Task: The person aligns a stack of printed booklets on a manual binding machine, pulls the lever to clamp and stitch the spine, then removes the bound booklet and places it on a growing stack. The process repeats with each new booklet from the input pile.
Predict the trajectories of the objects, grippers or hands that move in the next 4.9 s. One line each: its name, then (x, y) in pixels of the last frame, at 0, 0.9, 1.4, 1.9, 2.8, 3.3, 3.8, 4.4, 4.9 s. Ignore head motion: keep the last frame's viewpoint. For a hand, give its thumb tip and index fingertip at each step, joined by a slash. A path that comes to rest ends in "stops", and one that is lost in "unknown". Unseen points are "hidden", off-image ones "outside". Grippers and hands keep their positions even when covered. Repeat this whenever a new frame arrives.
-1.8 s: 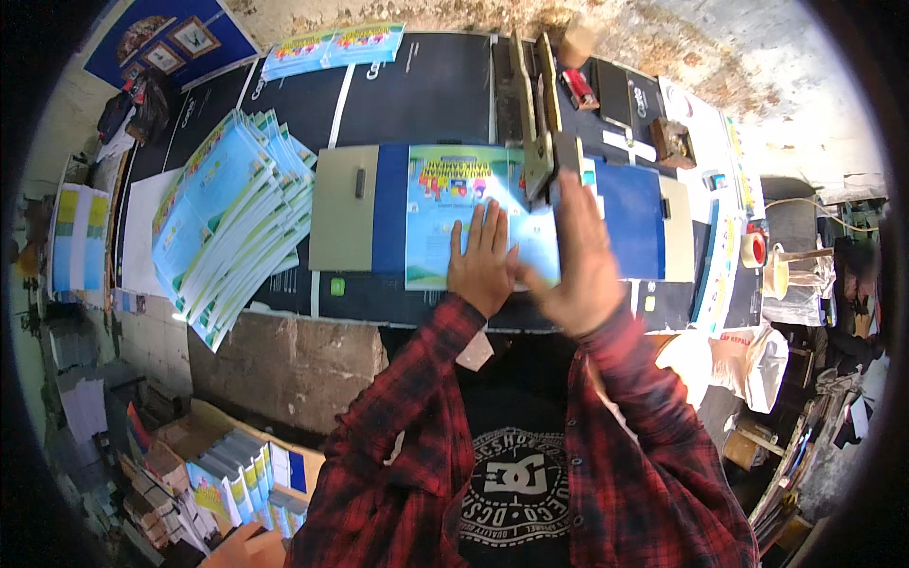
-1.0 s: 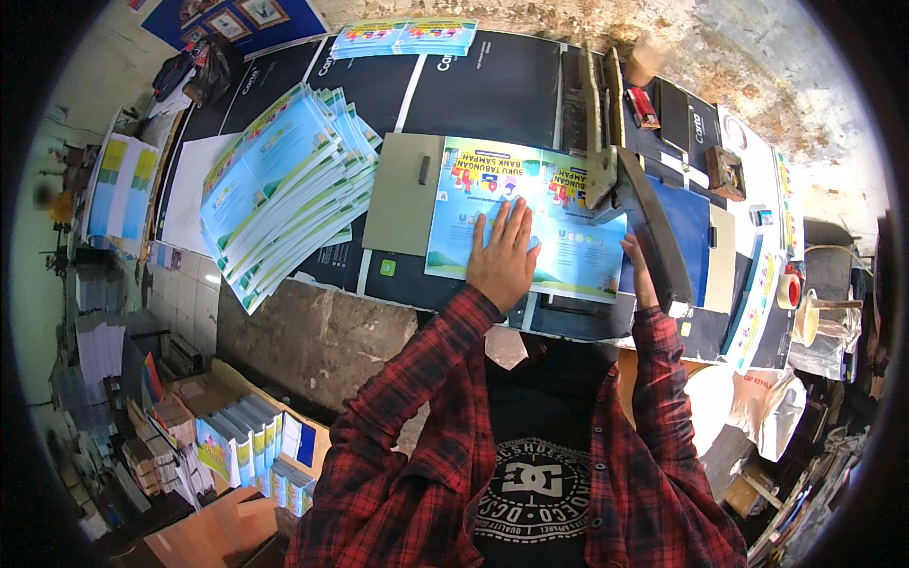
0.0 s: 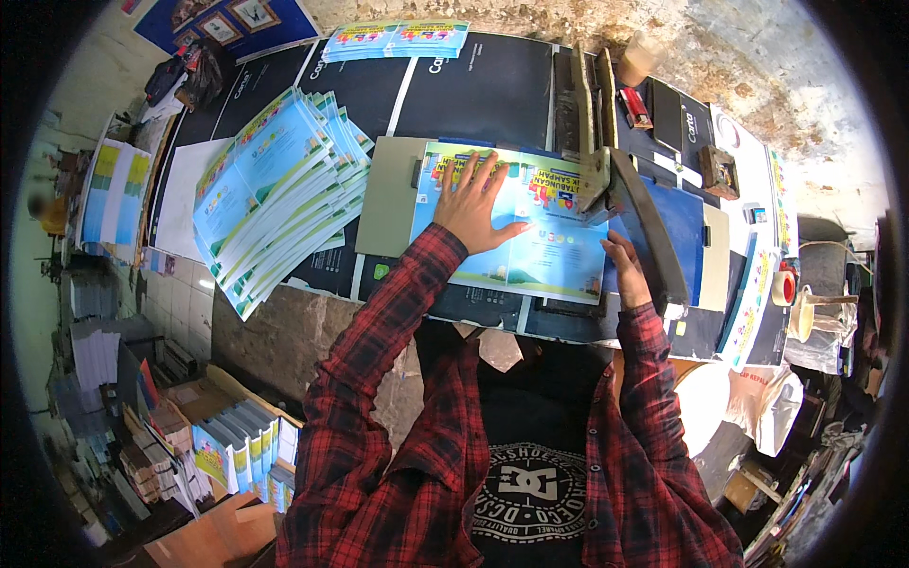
light blue printed booklet: (511, 220) (513, 218) (516, 222) (504, 222) (234, 183) stops
dark metal binding machine lever: (648, 227) (648, 227) (619, 216) (646, 231) stops
left hand: (525, 225)/(503, 165) (564, 270)/(542, 217) (567, 272)/(546, 219) (479, 286)/(497, 263) (362, 276)/(358, 254) (470, 523)/(495, 480) (458, 553)/(523, 499) (470, 545)/(529, 495) (486, 523)/(534, 494)
right hand: (610, 246)/(609, 235) (658, 167)/(676, 120) (546, 278)/(598, 217) (709, 229)/(706, 175) (619, 420)/(599, 409) (609, 498)/(586, 479) (579, 450)/(564, 421) (590, 415)/(577, 405) (725, 376)/(702, 367)

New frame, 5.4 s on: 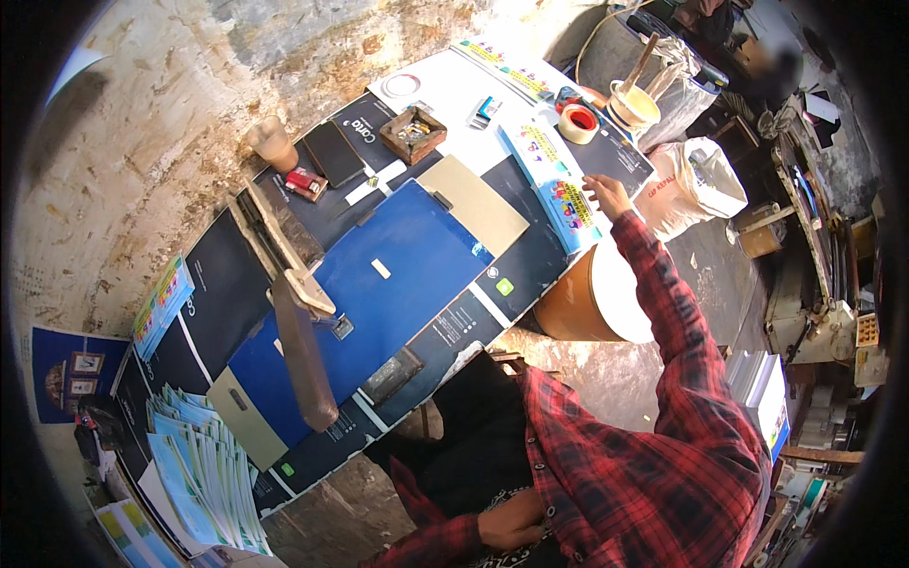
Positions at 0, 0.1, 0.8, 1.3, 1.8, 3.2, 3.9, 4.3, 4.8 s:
light blue printed booklet: (554, 182) (554, 182) (552, 182) (551, 179) (535, 229) (382, 304) (397, 278) stops
left hand: (549, 527)/(578, 501) (558, 508)/(583, 492) (564, 497)/(583, 483) (505, 524)/(511, 493) (420, 466)/(419, 463) (292, 381)/(301, 378) (317, 349)/(325, 346) stops
right hand: (588, 178)/(583, 180) (587, 170)/(583, 173) (540, 189)/(585, 162) (538, 182)/(583, 155) (572, 195)/(580, 191) (373, 306)/(373, 266) (387, 278)/(394, 239) (373, 286)/(379, 242) (371, 290)/(382, 242)

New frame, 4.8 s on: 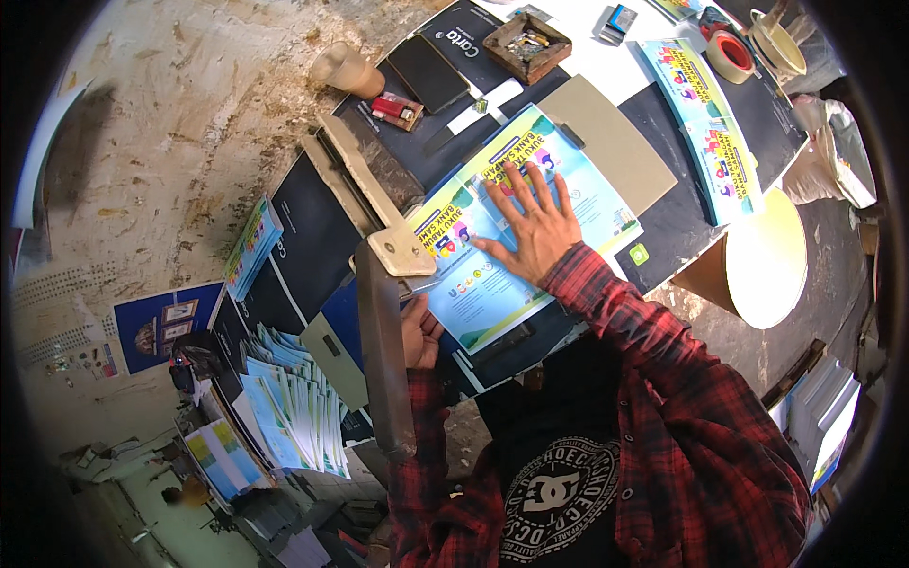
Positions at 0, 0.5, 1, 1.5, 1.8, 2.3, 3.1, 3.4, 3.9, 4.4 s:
left hand: (417, 297)/(428, 291) (427, 291)/(436, 287) (436, 287)/(443, 288) (429, 289)/(429, 285) (421, 265)/(434, 260) (406, 293)/(430, 281) (419, 296)/(426, 295) (420, 296)/(423, 300) (414, 294)/(419, 298) (424, 292)/(427, 297)
right hand: (479, 242)/(492, 183) (452, 267)/(452, 213) (465, 256)/(461, 204) (481, 243)/(483, 186) (594, 154)/(606, 121) (628, 150)/(631, 125) (580, 177)/(603, 132) (573, 184)/(597, 135) (476, 250)/(480, 196) (477, 246)/(486, 192)

